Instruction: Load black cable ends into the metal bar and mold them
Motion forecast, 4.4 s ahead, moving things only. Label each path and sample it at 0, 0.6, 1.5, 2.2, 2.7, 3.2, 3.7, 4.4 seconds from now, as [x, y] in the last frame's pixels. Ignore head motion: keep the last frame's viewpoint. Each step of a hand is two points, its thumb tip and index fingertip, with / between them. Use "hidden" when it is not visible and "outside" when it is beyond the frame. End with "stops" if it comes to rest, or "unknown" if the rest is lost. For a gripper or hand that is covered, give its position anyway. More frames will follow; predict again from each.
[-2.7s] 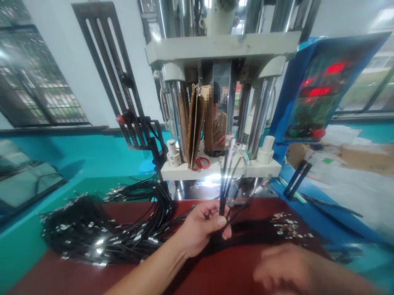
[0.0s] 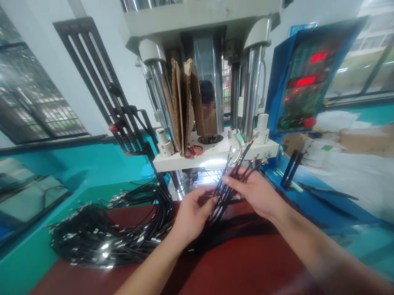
bunch of black cables with metal plugs: [222, 199] [226, 211] [237, 209] [236, 204] [232, 220] [236, 242] [248, 245] [247, 247]
left hand: [220, 198]/[222, 189] [221, 207]/[221, 209] [245, 223]/[241, 220] [240, 212]/[238, 211] [240, 217]/[246, 216] [248, 261]/[249, 259] [263, 255]/[266, 258] [257, 241]/[257, 233]
right hand: [223, 178]/[224, 179] [230, 191]/[225, 188] [251, 210]/[237, 187] [246, 190]/[243, 192] [238, 220]/[237, 220] [228, 218]/[231, 220] [233, 212]/[234, 223] [234, 200]/[234, 200]

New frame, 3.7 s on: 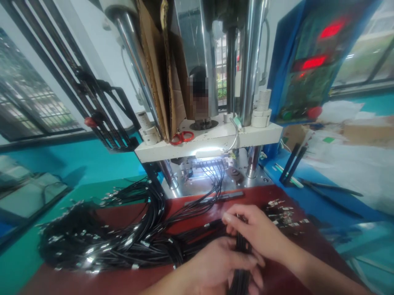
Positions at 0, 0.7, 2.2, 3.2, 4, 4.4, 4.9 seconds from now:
bunch of black cables with metal plugs: [242, 250] [241, 251] [254, 253] [249, 253] [242, 265] [239, 275] [240, 280]
long metal fixture bar: [220, 198] [217, 199] [267, 219] [263, 222] [271, 225] [271, 222] [273, 228]
left hand: [258, 262]/[261, 263] [252, 246]/[253, 235] [275, 260]/[271, 262] [273, 255]/[271, 261] [263, 228]/[262, 231] [267, 236]/[262, 235] [275, 240]/[264, 240]
right hand: [227, 213]/[228, 225] [230, 198]/[230, 197] [282, 229]/[269, 218] [275, 229]/[265, 220] [282, 228]/[275, 222] stops

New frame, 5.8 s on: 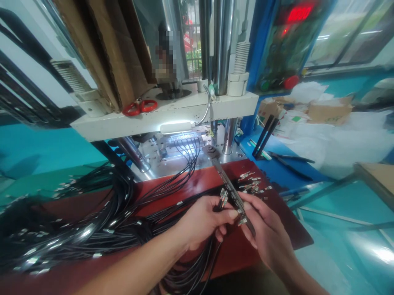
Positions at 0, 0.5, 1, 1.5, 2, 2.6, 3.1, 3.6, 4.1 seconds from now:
bunch of black cables with metal plugs: [208, 250] [207, 241] [210, 251] [213, 253] [211, 256] [210, 258] [210, 256] [209, 245] [210, 249]
left hand: [240, 213]/[235, 215] [228, 199]/[229, 202] [237, 215]/[234, 215] [234, 215]/[236, 217] [234, 217]/[236, 220] [233, 216]/[236, 220] [238, 211]/[235, 220] [231, 200]/[228, 207] [235, 204]/[230, 209]

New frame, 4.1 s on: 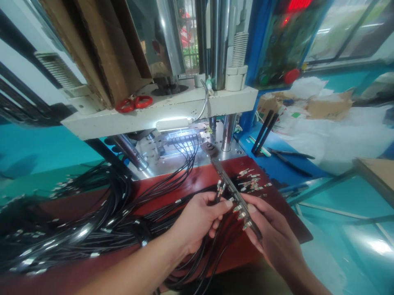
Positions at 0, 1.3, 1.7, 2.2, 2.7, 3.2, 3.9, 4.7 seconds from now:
left hand: [233, 202]/[228, 206] [224, 192]/[220, 196] [218, 188]/[219, 190] [223, 192]/[218, 196] [223, 185]/[224, 195] [232, 194]/[226, 199] [225, 189]/[220, 197] [224, 195]/[219, 201]

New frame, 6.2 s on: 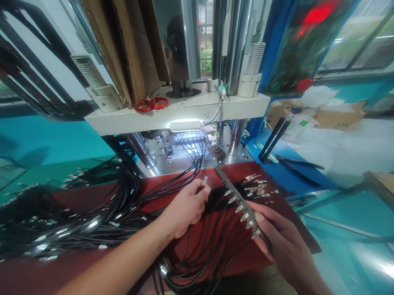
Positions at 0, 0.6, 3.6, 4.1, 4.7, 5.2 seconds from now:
bunch of black cables with metal plugs: [214, 246] [215, 245] [207, 220] stops
long metal fixture bar: [243, 206] [242, 208] [227, 187] stops
bunch of black cables with metal plugs: [189, 174] [189, 174] [190, 186] [143, 179] [96, 173] [99, 172]
long metal fixture bar: [190, 140] [190, 140] hidden hidden hidden [174, 167]
white branched plastic runner: hidden hidden hidden [180, 148] [180, 167] [177, 169]
left hand: [215, 187]/[209, 193] [224, 192]/[223, 205] [199, 166]/[204, 167] unknown

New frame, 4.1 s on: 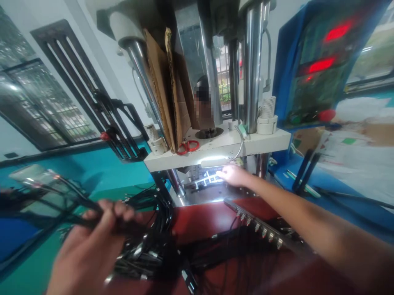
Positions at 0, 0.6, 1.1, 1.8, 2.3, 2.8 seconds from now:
bunch of black cables with metal plugs: [240, 254] [240, 254] [240, 254] [240, 254] [240, 254] [244, 270]
bunch of black cables with metal plugs: [177, 208] [141, 199] stops
long metal fixture bar: hidden hidden [206, 197] [212, 194] stops
white branched plastic runner: [208, 178] [208, 197] [206, 199] [363, 243] hidden hidden
right hand: [220, 177]/[223, 177] [214, 187]/[218, 185] [209, 181]/[208, 181] [385, 237]/[387, 232] outside [296, 254]/[286, 237]

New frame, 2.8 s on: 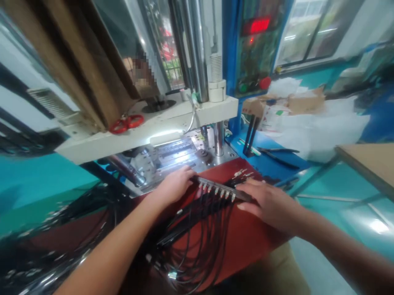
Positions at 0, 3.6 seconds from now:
bunch of black cables with metal plugs: [208, 229] [186, 182]
long metal fixture bar: [220, 188] [177, 148]
left hand: [193, 182]/[199, 179] [160, 157]/[168, 155]
right hand: [244, 202]/[238, 192] [189, 143]/[190, 145]

